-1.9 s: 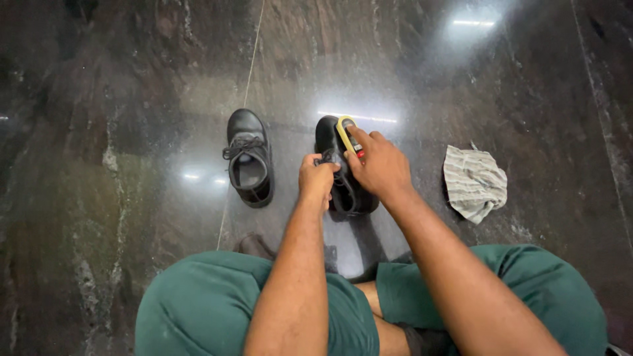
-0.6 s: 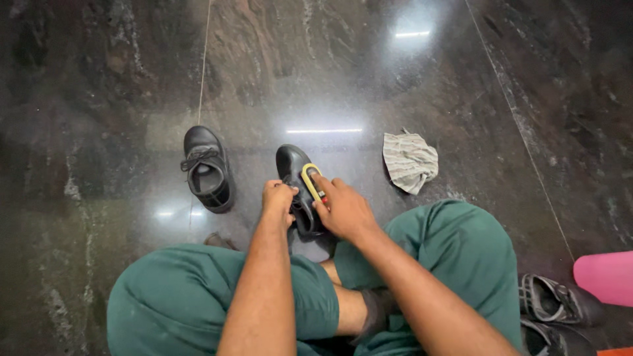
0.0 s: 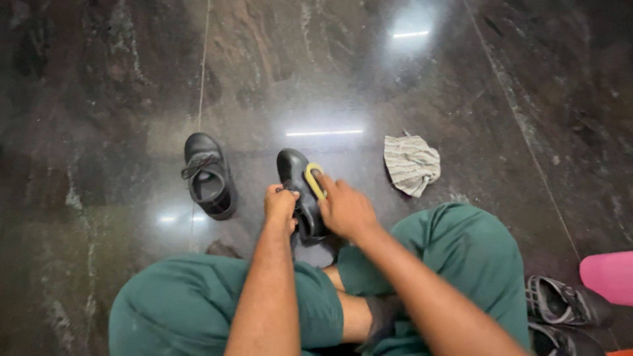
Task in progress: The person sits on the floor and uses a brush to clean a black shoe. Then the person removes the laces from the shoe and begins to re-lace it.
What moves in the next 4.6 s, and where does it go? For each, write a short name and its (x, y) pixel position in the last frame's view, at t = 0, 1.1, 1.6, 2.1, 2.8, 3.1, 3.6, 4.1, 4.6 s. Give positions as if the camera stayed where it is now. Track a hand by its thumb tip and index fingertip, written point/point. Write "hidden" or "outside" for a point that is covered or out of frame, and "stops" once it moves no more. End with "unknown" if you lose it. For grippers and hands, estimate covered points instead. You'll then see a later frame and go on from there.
black lace-up shoe: (302, 194) (303, 191) (302, 193) (304, 190) (307, 187) (306, 185) (310, 184) (309, 176) (302, 175)
yellow shoe brush: (318, 183) (308, 160) (322, 181) (335, 193) (326, 189) (328, 194) (332, 186) (341, 186) (335, 183)
left hand: (297, 192)/(288, 185) (297, 192)/(287, 186) (298, 192)/(289, 187) (298, 190)/(288, 184) (304, 186)/(289, 168) (301, 186)/(288, 168) (300, 188)/(312, 165) (311, 187)/(312, 177) (308, 180)/(306, 176)
right hand: (321, 202)/(318, 173) (308, 177)/(307, 148) (325, 199)/(323, 170) (337, 210)/(335, 180) (332, 207)/(329, 182) (328, 212)/(330, 185) (327, 210)/(337, 175) (342, 200)/(347, 182) (335, 198)/(338, 173)

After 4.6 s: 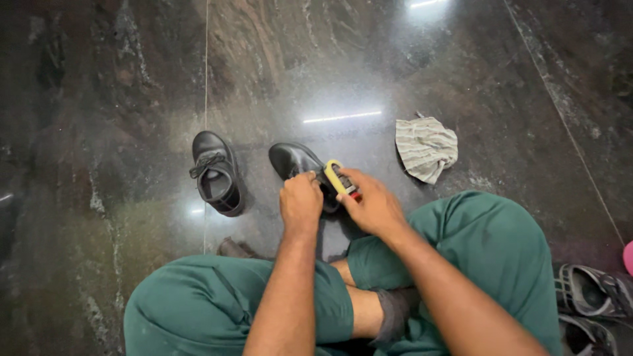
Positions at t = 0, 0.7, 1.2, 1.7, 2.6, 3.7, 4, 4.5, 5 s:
black lace-up shoe: (308, 173) (306, 170) (314, 177) (319, 203) (303, 215) (307, 210) (308, 210) (330, 210) (331, 211)
yellow shoe brush: (341, 181) (346, 172) (365, 155) (354, 171) (341, 175) (344, 169) (349, 172) (350, 180) (342, 171)
left hand: (314, 179)/(313, 174) (305, 168)/(302, 164) (304, 169)/(300, 177) (312, 184)/(304, 189) (327, 180)/(319, 179) (329, 183)/(322, 174) (328, 179)/(320, 175) (314, 171)/(306, 172) (333, 177)/(327, 183)
right hand: (342, 197)/(344, 169) (346, 189)/(350, 153) (363, 170)/(372, 141) (356, 181)/(364, 164) (344, 188)/(347, 164) (350, 179)/(351, 161) (352, 185)/(356, 165) (349, 184)/(358, 169) (342, 183)/(346, 161)

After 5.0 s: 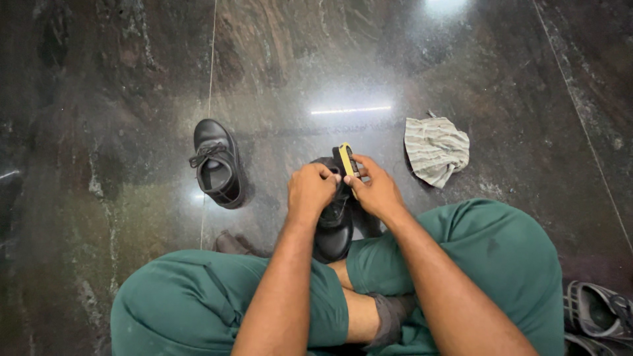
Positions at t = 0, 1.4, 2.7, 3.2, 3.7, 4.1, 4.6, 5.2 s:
black lace-up shoe: (333, 209) (334, 208) (327, 197) (329, 196) (336, 195) (331, 187) stops
left hand: (337, 174)/(332, 179) (328, 173)/(324, 176) (310, 168)/(307, 170) (310, 166)/(308, 168) (340, 176)/(328, 175) (328, 180)/(321, 172) (325, 175)/(316, 166) (324, 172)/(314, 165)
right hand: (347, 180)/(353, 157) (342, 179)/(345, 155) (347, 184)/(353, 161) (345, 186)/(350, 160) (356, 183)/(360, 168) (348, 188)/(352, 162) (351, 191)/(358, 164) (343, 189)/(345, 161)

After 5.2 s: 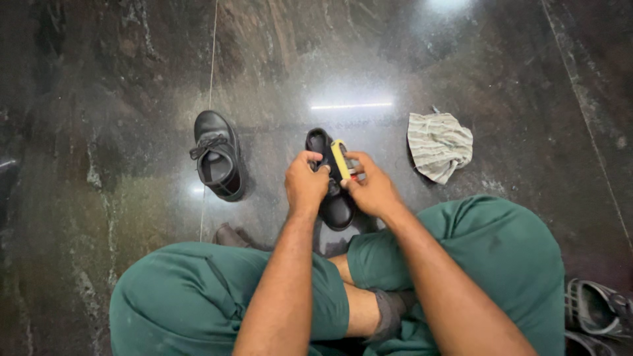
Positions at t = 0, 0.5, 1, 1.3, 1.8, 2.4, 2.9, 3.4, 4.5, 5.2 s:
yellow shoe brush: (342, 162) (357, 170) (347, 168) (354, 173) (345, 171) (359, 164) (341, 166) (357, 162) (365, 161) (357, 158)
right hand: (347, 184)/(350, 156) (354, 186)/(363, 165) (344, 186)/(352, 163) (349, 187)/(360, 165) (344, 188)/(348, 164) (360, 179)/(362, 157) (348, 181)/(346, 157) (359, 178)/(362, 159) (364, 178)/(371, 161) (360, 176)/(365, 153)

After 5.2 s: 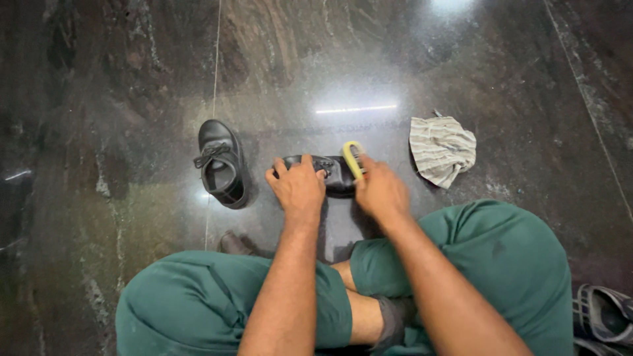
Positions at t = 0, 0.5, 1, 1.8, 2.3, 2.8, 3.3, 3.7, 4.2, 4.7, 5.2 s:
black lace-up shoe: (324, 175) (325, 173) (326, 175) (321, 175) (314, 166) (316, 160) (312, 157) (315, 157) (320, 161) (322, 174) (327, 180)
yellow shoe brush: (355, 162) (368, 157) (347, 168) (344, 160) (350, 150) (365, 148) (361, 146) (361, 136) (365, 146) (351, 165) (354, 164)
left hand: (322, 173)/(307, 163) (324, 174)/(311, 168) (325, 178)/(314, 166) (307, 170)/(306, 166) (300, 162)/(296, 160) (298, 158)/(293, 156) (293, 157)/(288, 153) (296, 157)/(291, 153) (302, 160)/(297, 159) (309, 169)/(308, 176) (313, 172)/(308, 177)
right hand: (359, 181)/(364, 158) (365, 175)/(376, 151) (348, 191)/(350, 161) (357, 176)/(351, 152) (364, 168)/(357, 144) (366, 166)/(373, 138) (363, 168)/(371, 141) (362, 159)/(370, 130) (355, 168)/(375, 142) (342, 186)/(359, 160) (348, 186)/(362, 160)

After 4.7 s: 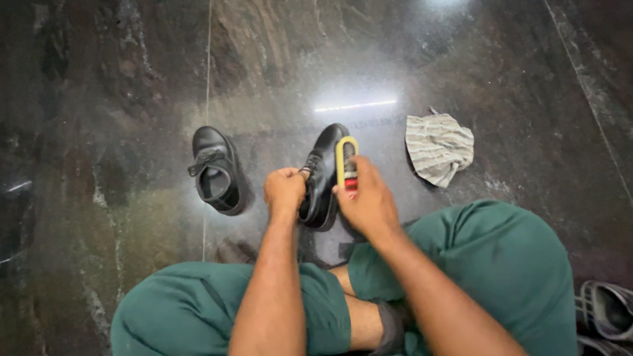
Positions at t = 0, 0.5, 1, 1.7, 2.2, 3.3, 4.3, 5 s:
black lace-up shoe: (319, 175) (324, 180) (321, 181) (322, 181) (322, 181) (325, 180) (333, 175) (374, 162)
yellow shoe brush: (347, 166) (350, 165) (343, 169) (349, 146) (346, 159) (336, 154) (354, 167) (425, 143)
left hand: (306, 170)/(304, 177) (310, 173)/(305, 178) (307, 174)/(302, 180) (306, 175)/(302, 179) (308, 176)/(304, 185) (312, 175)/(307, 184) (322, 168)/(316, 174) (366, 150)/(356, 158)
right hand: (338, 188)/(355, 160) (345, 187)/(359, 161) (338, 191)/(352, 162) (341, 166)/(355, 138) (341, 178)/(356, 155) (334, 170)/(341, 140) (354, 188)/(361, 154) (425, 165)/(438, 132)

